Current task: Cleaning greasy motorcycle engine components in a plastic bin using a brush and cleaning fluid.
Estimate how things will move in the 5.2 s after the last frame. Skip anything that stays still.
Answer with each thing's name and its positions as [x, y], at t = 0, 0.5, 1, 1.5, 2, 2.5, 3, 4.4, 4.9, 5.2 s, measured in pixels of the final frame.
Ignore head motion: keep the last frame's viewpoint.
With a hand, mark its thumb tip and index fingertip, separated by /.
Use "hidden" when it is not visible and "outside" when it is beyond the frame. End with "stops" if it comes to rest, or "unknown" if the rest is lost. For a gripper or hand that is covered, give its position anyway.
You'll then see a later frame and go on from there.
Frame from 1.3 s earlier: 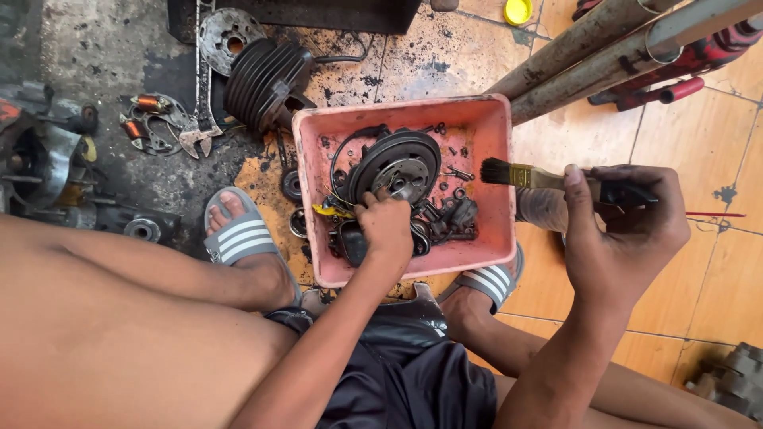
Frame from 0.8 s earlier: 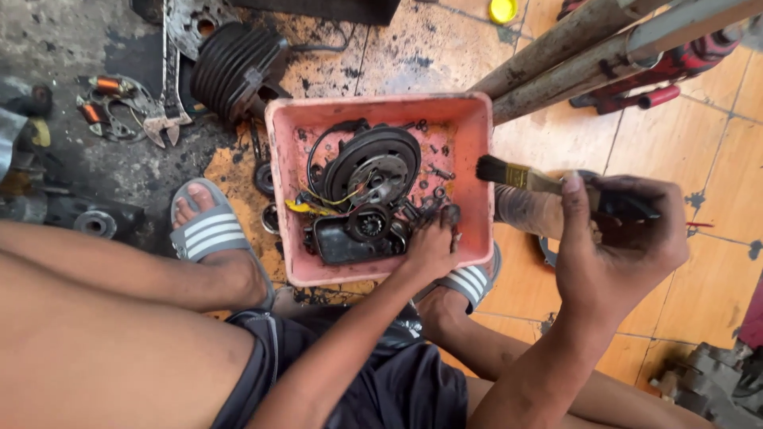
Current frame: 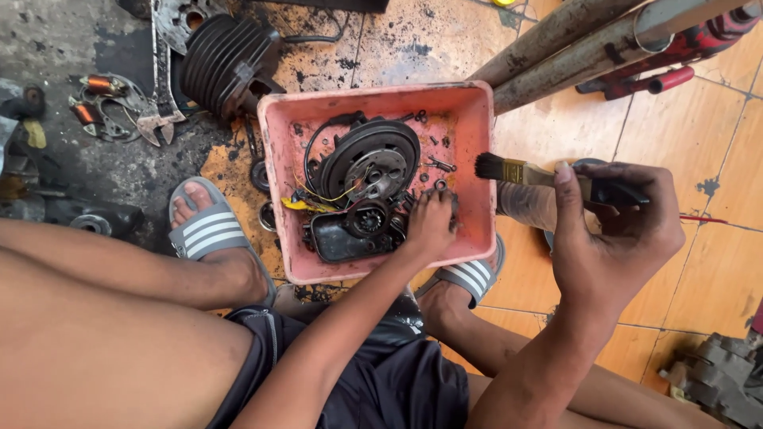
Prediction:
paintbrush with black handle: [560, 180] [552, 172] [553, 176] [553, 178] [541, 176] [559, 175] [591, 178] [499, 192] [490, 236] [520, 288]
long metal shaft: hidden [431, 231] [431, 231] [433, 232] [435, 232] [429, 191] [430, 192] [291, 162] [319, 253] [333, 239]
ignition coil with black cable: [448, 210] [422, 188] [424, 179] [424, 190] [426, 197] stops
left hand: [455, 229]/[447, 193] [427, 180]/[419, 135] [433, 214]/[440, 165] [433, 239]/[434, 229] [436, 236]/[437, 245] [468, 191]/[483, 181] [474, 160]/[473, 186] [257, 72]/[311, 116] [325, 184]/[331, 184] [305, 185]/[318, 181]
right hand: [565, 160]/[597, 178] [559, 151]/[590, 172] [559, 154]/[593, 173] [559, 157]/[591, 175] [549, 153]/[582, 170] [568, 154]/[612, 171] [605, 160]/[648, 174] [518, 165]/[539, 178] [477, 234]/[485, 235] [530, 300]/[516, 296]

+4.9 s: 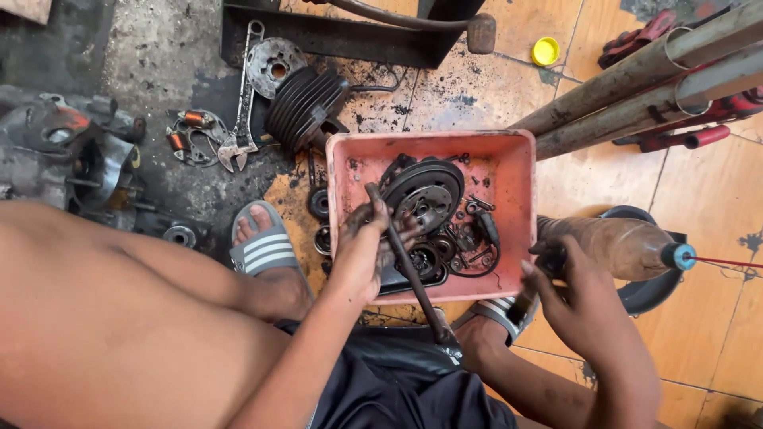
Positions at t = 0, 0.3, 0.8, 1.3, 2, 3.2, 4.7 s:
paintbrush with black handle: [542, 265] [560, 323] [591, 287] hidden hidden [597, 271] [597, 271]
long metal shaft: [405, 262] [404, 255] [411, 298] [408, 253] [421, 244] [396, 204] [400, 208]
plastic bottle with blue cap and red straw: [610, 248] [610, 248] [610, 248] [610, 248] [587, 242] [512, 309] [505, 302]
left hand: [387, 208]/[393, 209] [364, 208]/[376, 205] [416, 246]/[425, 254] [405, 216]/[423, 221] [407, 206]/[442, 212] [394, 186]/[404, 169] [400, 200]/[409, 178]
right hand: [527, 264]/[533, 266] [570, 337]/[555, 332] [549, 297]/[607, 276] [557, 255]/[604, 249] [541, 256]/[592, 220] [503, 332]/[504, 283] [518, 324]/[522, 291]

